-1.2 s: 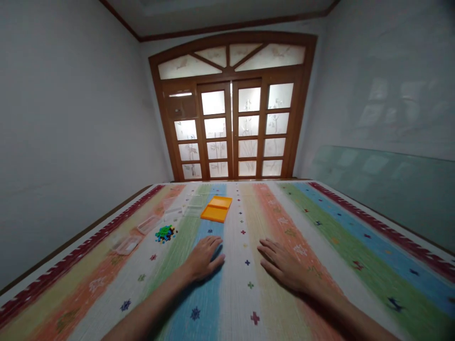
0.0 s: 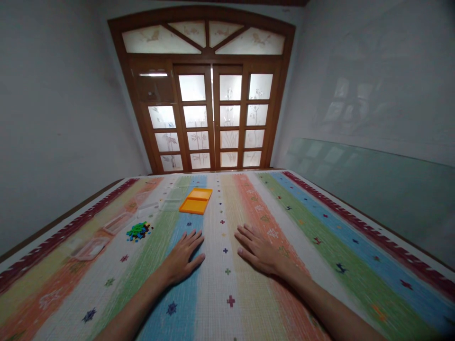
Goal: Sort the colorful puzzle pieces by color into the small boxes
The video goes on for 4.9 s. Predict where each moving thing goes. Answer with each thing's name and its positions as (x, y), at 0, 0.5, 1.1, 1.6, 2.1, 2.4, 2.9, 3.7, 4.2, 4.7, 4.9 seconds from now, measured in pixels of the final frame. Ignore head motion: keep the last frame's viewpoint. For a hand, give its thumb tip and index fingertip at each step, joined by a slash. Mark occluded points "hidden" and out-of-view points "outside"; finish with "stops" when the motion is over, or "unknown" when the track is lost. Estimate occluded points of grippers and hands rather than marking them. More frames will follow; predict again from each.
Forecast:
pile of colorful puzzle pieces: (139, 231) (139, 231) (139, 231) (139, 231) (144, 231) (144, 230) (158, 228) (221, 246) (230, 249) (228, 254) (226, 254)
left hand: (203, 256)/(206, 239) (206, 260)/(208, 239) (206, 261)/(208, 241) (204, 258)/(206, 239) (152, 234)/(147, 222) (152, 230)/(144, 222) (167, 227)/(166, 222) (228, 252)/(230, 237) (240, 256)/(239, 236) (227, 230)/(233, 226) (218, 225)/(224, 228)
right hand: (238, 251)/(235, 235) (236, 253)/(233, 235) (237, 253)/(232, 235) (237, 253)/(232, 236) (236, 254)/(233, 237) (237, 253)/(233, 237) (237, 253)/(232, 236) (243, 242)/(234, 234) (249, 234)/(239, 231) stops

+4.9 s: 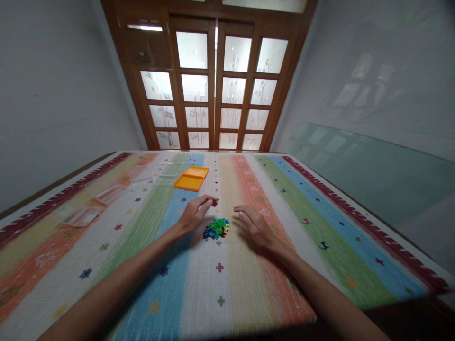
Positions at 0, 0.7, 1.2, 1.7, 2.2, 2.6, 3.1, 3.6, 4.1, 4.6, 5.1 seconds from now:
small clear box with white label: (80, 216) (80, 216) (80, 216) (80, 216) (80, 216) (80, 216) (80, 216) (80, 216) (80, 216) (91, 193) (183, 196)
left hand: (211, 201)/(217, 204) (212, 236)/(217, 221) (208, 233)/(214, 224) (201, 232)/(209, 225) (203, 230)/(209, 232) (203, 225)/(205, 230) (170, 230)/(171, 244) (102, 220)/(80, 213) (96, 216)/(53, 208) (110, 200)/(80, 181) (187, 210)/(176, 182)
right hand: (241, 214)/(233, 214) (224, 245)/(215, 230) (230, 242)/(219, 228) (237, 228)/(233, 232) (235, 229)/(229, 229) (236, 226)/(230, 226) (237, 225)/(233, 229) stops

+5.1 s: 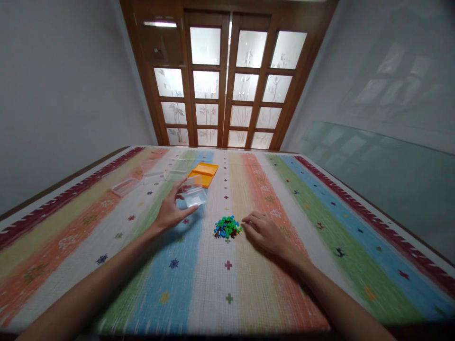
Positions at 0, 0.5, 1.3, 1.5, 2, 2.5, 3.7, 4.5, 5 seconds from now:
small clear box with white label: (193, 192) (200, 206) (201, 213) stops
clear hinged plastic box: (124, 187) (124, 187) (124, 187) (124, 188) (125, 184) (142, 182) (184, 191) (187, 195) (187, 195)
clear hinged plastic box: (153, 177) (153, 177) (153, 177) (153, 177) (153, 176) (166, 176) (209, 191) stops
clear hinged plastic box: (176, 175) (176, 175) (176, 175) (176, 175) (176, 175) (190, 177) (236, 195) stops
orange hinged plastic box: (203, 174) (203, 174) (203, 174) (201, 174) (202, 173) (215, 173) (264, 197) stops
left hand: (197, 206)/(187, 178) (201, 217)/(197, 191) (138, 190)/(134, 181) (140, 189)/(136, 180) (146, 185)/(148, 181) (162, 185)/(165, 186) (199, 203)/(204, 206) (189, 216)/(186, 191) (201, 227)/(197, 205)
right hand: (246, 224)/(242, 227) (242, 223)/(238, 226) (212, 188)/(209, 188) (202, 185)/(202, 183) (183, 185)/(181, 179) (199, 184)/(199, 184) (242, 207)/(242, 210) (245, 218)/(241, 220) (241, 224)/(236, 225)

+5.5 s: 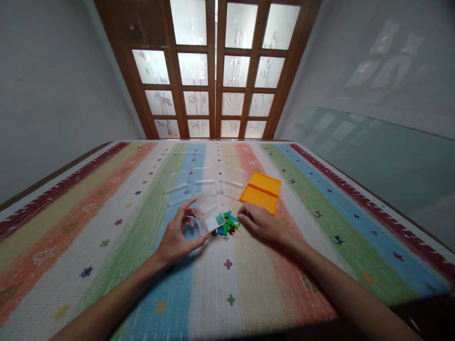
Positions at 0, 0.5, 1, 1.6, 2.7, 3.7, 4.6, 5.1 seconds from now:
small clear box with white label: (208, 216) (207, 223) (203, 220) (203, 220) (198, 216) (198, 218) (194, 219) (191, 221)
left hand: (205, 233)/(195, 198) (204, 242)/(197, 205) (202, 238)/(193, 204) (201, 237)/(192, 203) (197, 232)/(187, 200) (196, 231)/(191, 202) (198, 231)/(187, 203) (197, 235)/(193, 208)
right hand: (240, 216)/(239, 218) (218, 225)/(215, 227) (237, 222)/(235, 224) (238, 232)/(234, 235) (217, 223)/(215, 224) (215, 235)/(214, 235) (213, 233)/(212, 234) (203, 223)/(201, 225)

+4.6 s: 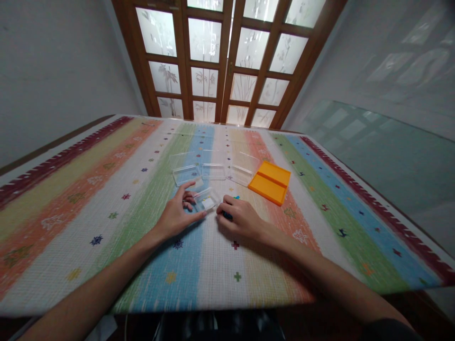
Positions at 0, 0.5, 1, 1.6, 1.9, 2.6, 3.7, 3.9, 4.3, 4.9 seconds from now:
small clear box with white label: (205, 200) (202, 201) (201, 199) (169, 193) (171, 191) stops
yellow puzzle piece: hidden hidden hidden hidden hidden hidden (166, 191) (167, 192) (168, 194) (171, 199)
left hand: (206, 213)/(196, 184) (205, 216)/(202, 189) (195, 212)/(195, 198) (166, 210)/(158, 198) (170, 209)/(162, 196) (214, 215)/(214, 209) (166, 194)/(167, 197) (168, 197)/(171, 201) (196, 201)/(200, 199) (231, 220)/(237, 217)
right hand: (221, 216)/(219, 216) (211, 205)/(208, 207) (237, 193)/(230, 195) (254, 211)/(249, 212) (252, 213)/(248, 214) (246, 209)/(243, 212) (249, 206)/(243, 207) (249, 206)/(244, 207) (248, 216)/(245, 217) (249, 216)/(247, 218)

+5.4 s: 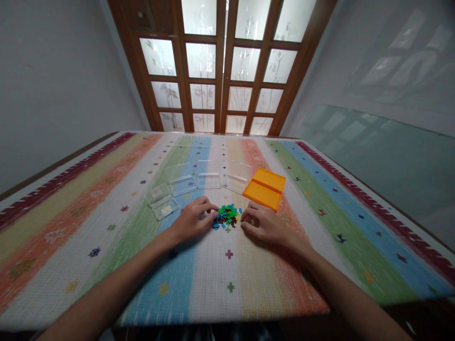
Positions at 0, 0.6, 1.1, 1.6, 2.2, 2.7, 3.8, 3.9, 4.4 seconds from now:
green puzzle piece: hidden hidden (231, 214) (264, 195) stops
blue puzzle piece: (217, 210) (196, 183) hidden hidden hidden hidden (187, 185) stops
left hand: (215, 212)/(218, 212) (194, 187)/(197, 188) (228, 217)/(229, 215) (218, 227)/(218, 227) (211, 208)/(212, 212) (186, 186)/(188, 185) (211, 225)/(213, 228) (211, 226)/(214, 228) (209, 202)/(210, 205)
right hand: (246, 224)/(243, 224) (244, 218)/(240, 215) (236, 220)/(231, 219) (267, 195)/(263, 194) (250, 211)/(245, 211) (244, 217)/(240, 220) stops

